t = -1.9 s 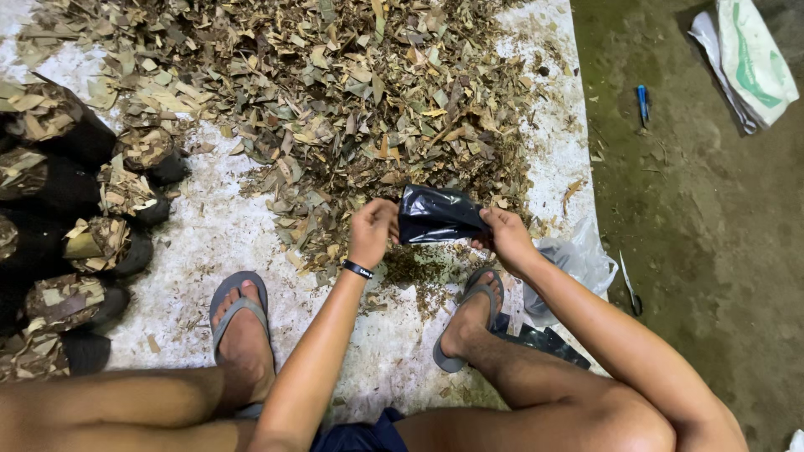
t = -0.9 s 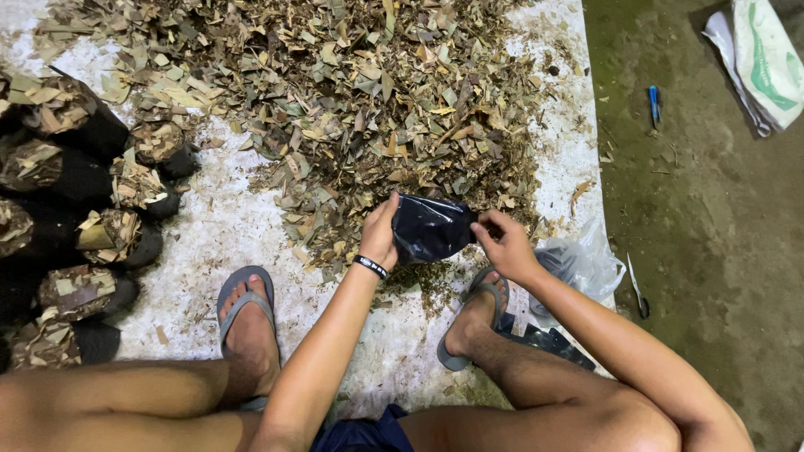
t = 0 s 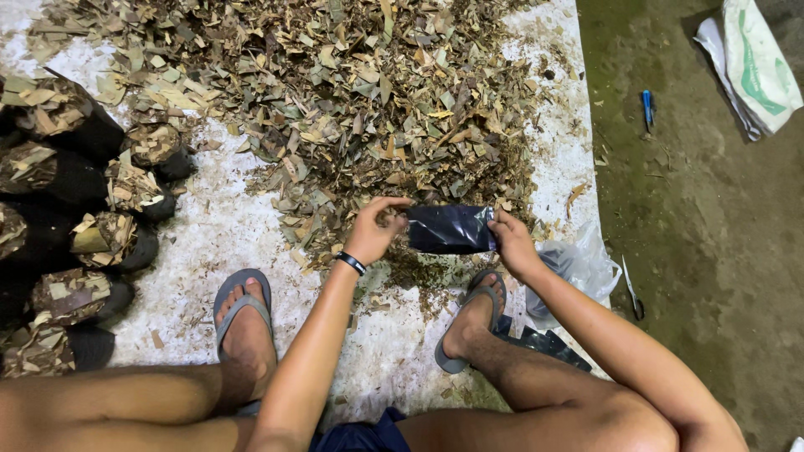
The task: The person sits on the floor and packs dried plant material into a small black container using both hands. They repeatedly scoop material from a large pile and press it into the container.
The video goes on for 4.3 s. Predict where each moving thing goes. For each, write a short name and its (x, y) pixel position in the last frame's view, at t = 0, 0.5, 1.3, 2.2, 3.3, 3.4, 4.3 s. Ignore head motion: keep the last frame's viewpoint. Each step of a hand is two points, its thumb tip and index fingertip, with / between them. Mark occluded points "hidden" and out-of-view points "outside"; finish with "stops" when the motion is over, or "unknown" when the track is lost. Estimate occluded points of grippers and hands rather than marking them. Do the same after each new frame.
small black plastic planting bag: (450, 230) (432, 228) (436, 250) (288, 236) (268, 230) (274, 227) (251, 217)
left hand: (405, 223)/(409, 206) (414, 231)/(411, 221) (421, 247)/(436, 244) (267, 227)/(278, 226) (250, 227)/(253, 223) (255, 224)/(262, 219) (229, 211)/(230, 212)
right hand: (490, 222)/(494, 231) (469, 230)/(476, 218) (455, 270)/(455, 256) (410, 301)/(419, 296) (421, 257)/(419, 246) (443, 262)/(437, 251) (312, 278)/(295, 250)

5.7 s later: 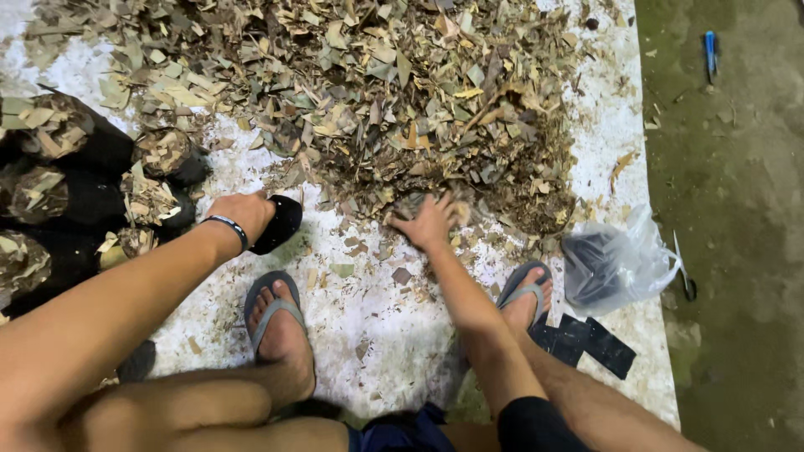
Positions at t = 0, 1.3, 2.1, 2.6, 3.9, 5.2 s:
right hand: (390, 221)/(428, 197) (431, 208)/(439, 194) (445, 218)/(458, 186) (399, 256)/(402, 211) (444, 243)/(434, 220) (375, 276)/(354, 267)

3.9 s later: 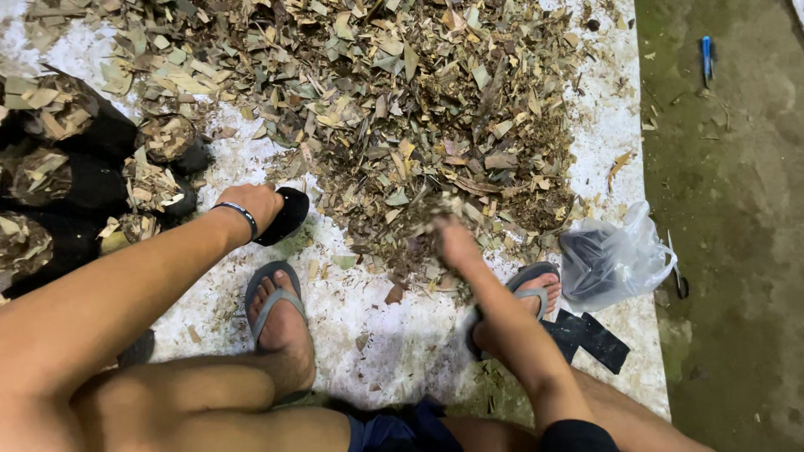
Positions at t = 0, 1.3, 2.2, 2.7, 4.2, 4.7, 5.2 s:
small black plastic planting bag: (285, 213) (288, 211) (289, 213) (284, 214) (294, 207) (289, 210) (306, 211)
left hand: (267, 211)/(269, 213) (266, 208)/(268, 208) (267, 210)/(270, 211) (264, 211)/(268, 211) (272, 207)/(275, 207) (268, 209)/(272, 209) (287, 210)/(290, 206)
right hand: (439, 243)/(430, 220) (371, 274)/(350, 265) (432, 210)/(440, 194) (401, 255)/(413, 191) (453, 192)/(465, 157) (395, 246)/(415, 178) (423, 237)/(408, 221)

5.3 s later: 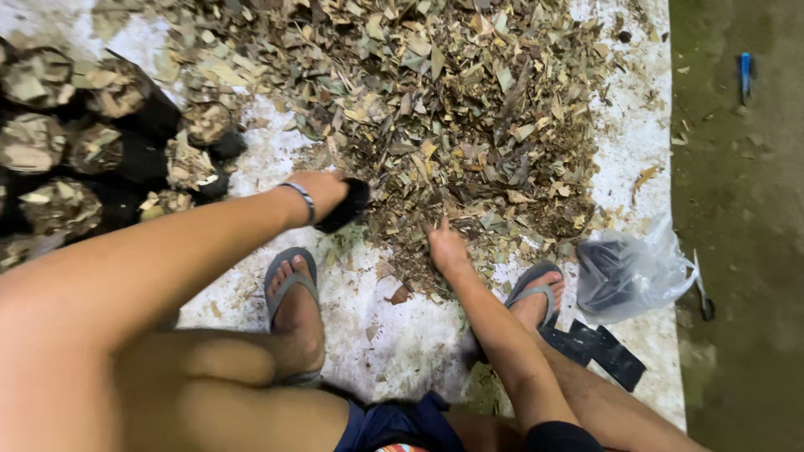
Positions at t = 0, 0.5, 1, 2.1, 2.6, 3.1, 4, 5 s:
small black plastic planting bag: (347, 203) (415, 227) (421, 234) (416, 228) (411, 233) (420, 239) (423, 246) (417, 258)
handful of dried leaves: hidden hidden hidden (452, 201) (420, 207) (424, 224) hidden hidden
left hand: (333, 201)/(333, 198) (398, 232)/(404, 219) (415, 235)/(413, 214) (421, 233)/(417, 201) (407, 231)/(411, 193) (414, 246)/(426, 217) (412, 251)/(430, 220) (414, 253)/(437, 233)
right hand: (439, 239)/(426, 226) (481, 202)/(484, 195) (453, 199)/(452, 196) (448, 205)/(471, 192) (435, 242)/(417, 213) (427, 241)/(427, 219) (426, 249)/(426, 237) (421, 254)/(421, 251)

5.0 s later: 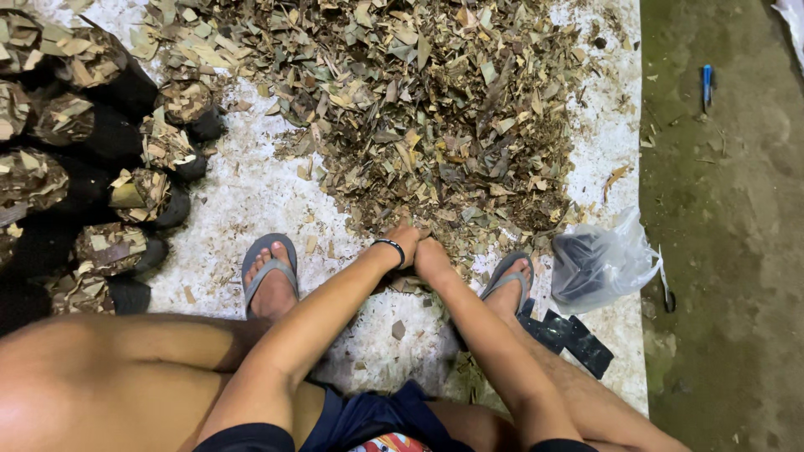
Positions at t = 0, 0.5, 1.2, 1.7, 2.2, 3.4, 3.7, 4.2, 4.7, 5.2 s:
small black plastic planting bag: (412, 255) (411, 246) (402, 246) (406, 248) (398, 251) (394, 251) (403, 250) (406, 253) (417, 251) (415, 244)
left hand: (411, 249)/(433, 230) (402, 245)/(391, 242) (390, 235)/(385, 223) (403, 245)/(376, 228) (387, 250)/(384, 241) (388, 257)/(380, 245) (390, 243)/(387, 227) (388, 242)/(386, 239) (409, 254)/(387, 240) (412, 229)/(411, 213)
right hand: (416, 252)/(416, 249) (419, 253)/(408, 237) (409, 255)/(403, 226) (423, 244)/(420, 232) (401, 256)/(396, 248) (397, 253)/(401, 254) (422, 251)/(401, 241) (412, 274)/(394, 254) (430, 259)/(440, 241) (427, 254)/(423, 229)

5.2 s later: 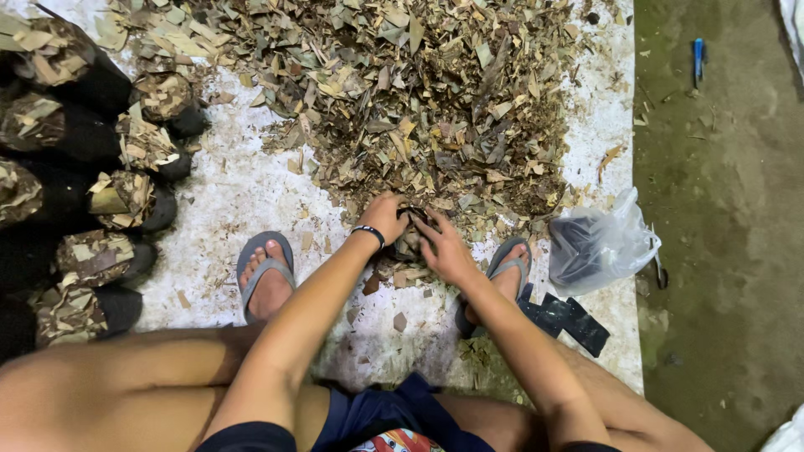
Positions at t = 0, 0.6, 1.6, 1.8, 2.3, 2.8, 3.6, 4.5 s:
small black plastic planting bag: (410, 232) (410, 237) (415, 233) (415, 231) (413, 228) (416, 234) (426, 166) (410, 174)
left hand: (406, 216)/(404, 200) (404, 214)/(411, 207) (398, 234)/(409, 208) (406, 241)/(408, 211) (404, 235)/(412, 210) (397, 231)/(411, 209) (397, 171)/(408, 138) (385, 178)/(391, 149)
right hand: (422, 242)/(417, 217) (404, 245)/(407, 228) (419, 246)/(428, 215) (412, 243)/(424, 211) (409, 235)/(407, 223) (443, 284)/(466, 217) (381, 339)/(361, 308) (401, 232)/(414, 204)

